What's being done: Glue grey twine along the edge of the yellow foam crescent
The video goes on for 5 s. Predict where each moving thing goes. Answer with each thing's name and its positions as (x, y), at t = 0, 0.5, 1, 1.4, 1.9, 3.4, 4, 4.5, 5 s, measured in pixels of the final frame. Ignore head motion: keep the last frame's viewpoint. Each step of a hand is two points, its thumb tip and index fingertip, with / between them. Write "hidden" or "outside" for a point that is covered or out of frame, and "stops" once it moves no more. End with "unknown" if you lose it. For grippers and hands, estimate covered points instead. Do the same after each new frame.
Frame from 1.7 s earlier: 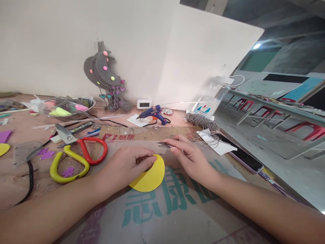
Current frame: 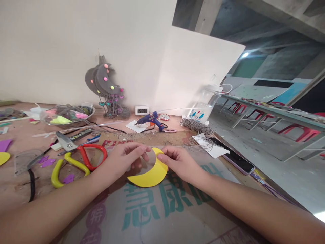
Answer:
yellow foam crescent: (154, 175) (152, 181) (151, 182) (151, 181) (150, 179) (160, 150) (156, 151) (158, 148) (159, 155)
strand of grey twine: (141, 211) (141, 212) (141, 213) (141, 214) (141, 214) (144, 201) (144, 211) (143, 196) (141, 199)
left hand: (147, 147)/(151, 154) (148, 151)/(152, 150) (147, 152)/(148, 154) (147, 152)/(151, 148) (147, 153)/(148, 153) (160, 167)/(163, 162) (148, 148)/(149, 155) (142, 148)/(148, 152) (147, 146)/(143, 158)
right hand: (158, 155)/(161, 163) (157, 158)/(160, 166) (156, 161)/(159, 168) (156, 160)/(158, 166) (161, 151)/(162, 155) (161, 160)/(166, 164) (160, 170)/(155, 164) (167, 144)/(170, 153) (175, 130)/(172, 126)

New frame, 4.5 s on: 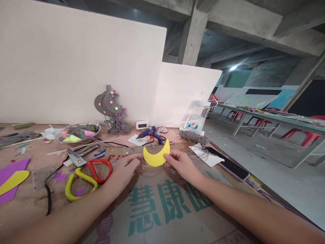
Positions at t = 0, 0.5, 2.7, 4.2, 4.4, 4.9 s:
yellow foam crescent: (157, 159) (158, 165) (154, 166) (155, 171) stops
blue hot glue gun: (151, 132) (151, 132) hidden (171, 162) (171, 162) (175, 156)
strand of grey twine: (145, 203) (144, 206) (143, 205) (143, 211) stops
left hand: (142, 160)/(148, 163) (147, 158)/(144, 169) (146, 158)/(143, 168) (148, 163)/(145, 172) stops
right hand: (164, 155)/(168, 163) (171, 142)/(169, 139) unknown

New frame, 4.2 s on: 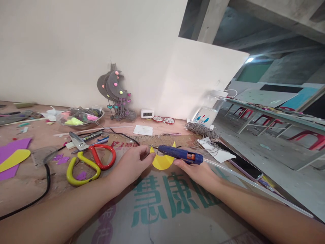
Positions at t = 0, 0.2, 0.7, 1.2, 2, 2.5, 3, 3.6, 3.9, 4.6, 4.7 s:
yellow foam crescent: (163, 163) (163, 163) (164, 162) (164, 158) (164, 153) (159, 153) (156, 157) (157, 150) (158, 153) (166, 162) (166, 164)
blue hot glue gun: (181, 155) (181, 154) (187, 148) (174, 107) (157, 122) stops
left hand: (155, 154)/(151, 163) (155, 154)/(150, 162) (155, 153)/(150, 162) (155, 149)/(151, 158) (154, 147)/(152, 156) (149, 141)/(153, 147) (154, 148)/(152, 152) (151, 145)/(147, 148) (152, 145)/(148, 150) (155, 148)/(153, 153) (155, 147)/(153, 153)
right hand: (174, 159)/(172, 156) (174, 159)/(171, 155) (180, 152)/(179, 160) (172, 113)/(170, 114) (176, 123)/(173, 123) (160, 149)/(159, 149) (159, 152)/(157, 151) (153, 168)/(160, 158) (166, 162)/(160, 154) (177, 136)/(173, 133) (170, 139)/(163, 135)

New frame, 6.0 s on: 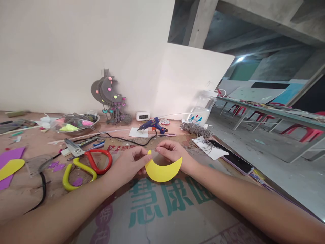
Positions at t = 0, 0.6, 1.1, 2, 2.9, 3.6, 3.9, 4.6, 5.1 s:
yellow foam crescent: (163, 174) (164, 173) (164, 174) (165, 178) (162, 175) (163, 176) (162, 176) (162, 183) (162, 183)
small metal thread snips: (169, 135) (169, 135) (169, 135) (169, 135) hidden (170, 138) (169, 125) (155, 151) (154, 152)
right hand: (156, 148)/(157, 151) (159, 145)/(154, 143) (155, 150)/(155, 151) (155, 150)/(155, 152) (168, 136)/(164, 134) (172, 138)/(169, 138) (174, 129)/(169, 129) (157, 154)/(150, 148) (156, 155)/(150, 149)

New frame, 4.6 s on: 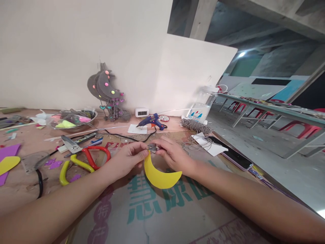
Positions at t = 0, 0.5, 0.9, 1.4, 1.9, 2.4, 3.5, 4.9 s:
yellow foam crescent: (161, 180) (161, 180) (162, 179) (162, 174) (161, 169) (162, 173) (161, 145) (165, 145)
small metal thread snips: (154, 147) (152, 148) (153, 148) (167, 131) (171, 136) stops
left hand: (151, 151)/(148, 155) (151, 152)/(148, 155) (151, 150)/(149, 155) (152, 150)/(151, 154) (150, 148)/(149, 152) (152, 151)/(148, 156) (146, 142)/(144, 145) (144, 142)/(145, 148)
right hand: (156, 151)/(149, 144) (155, 151)/(149, 145) (155, 150)/(149, 146) (166, 134)/(161, 125) (153, 148)/(149, 142) (155, 145)/(156, 149) (154, 148)/(156, 152) (159, 144)/(160, 153)

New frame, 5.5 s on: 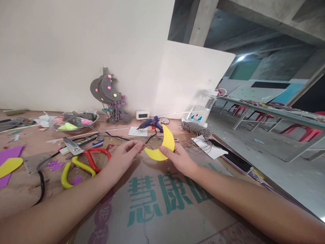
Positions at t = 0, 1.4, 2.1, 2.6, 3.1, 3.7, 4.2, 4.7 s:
yellow foam crescent: (166, 148) (168, 147) (166, 149) (169, 146) (161, 157) (160, 168) (160, 170) (159, 173)
left hand: (144, 143)/(145, 145) (145, 144)/(146, 147) (145, 147)/(145, 153) (143, 142)/(145, 147) (147, 147)/(145, 148) (150, 150)/(149, 154) (150, 152)/(149, 156) (151, 154)/(148, 158)
right hand: (159, 147)/(158, 153) (158, 150)/(161, 155) (157, 151)/(158, 156) (160, 148)/(159, 152) (154, 166)/(147, 159) (168, 138)/(165, 133) (160, 142)/(157, 143) (157, 146)/(156, 151)

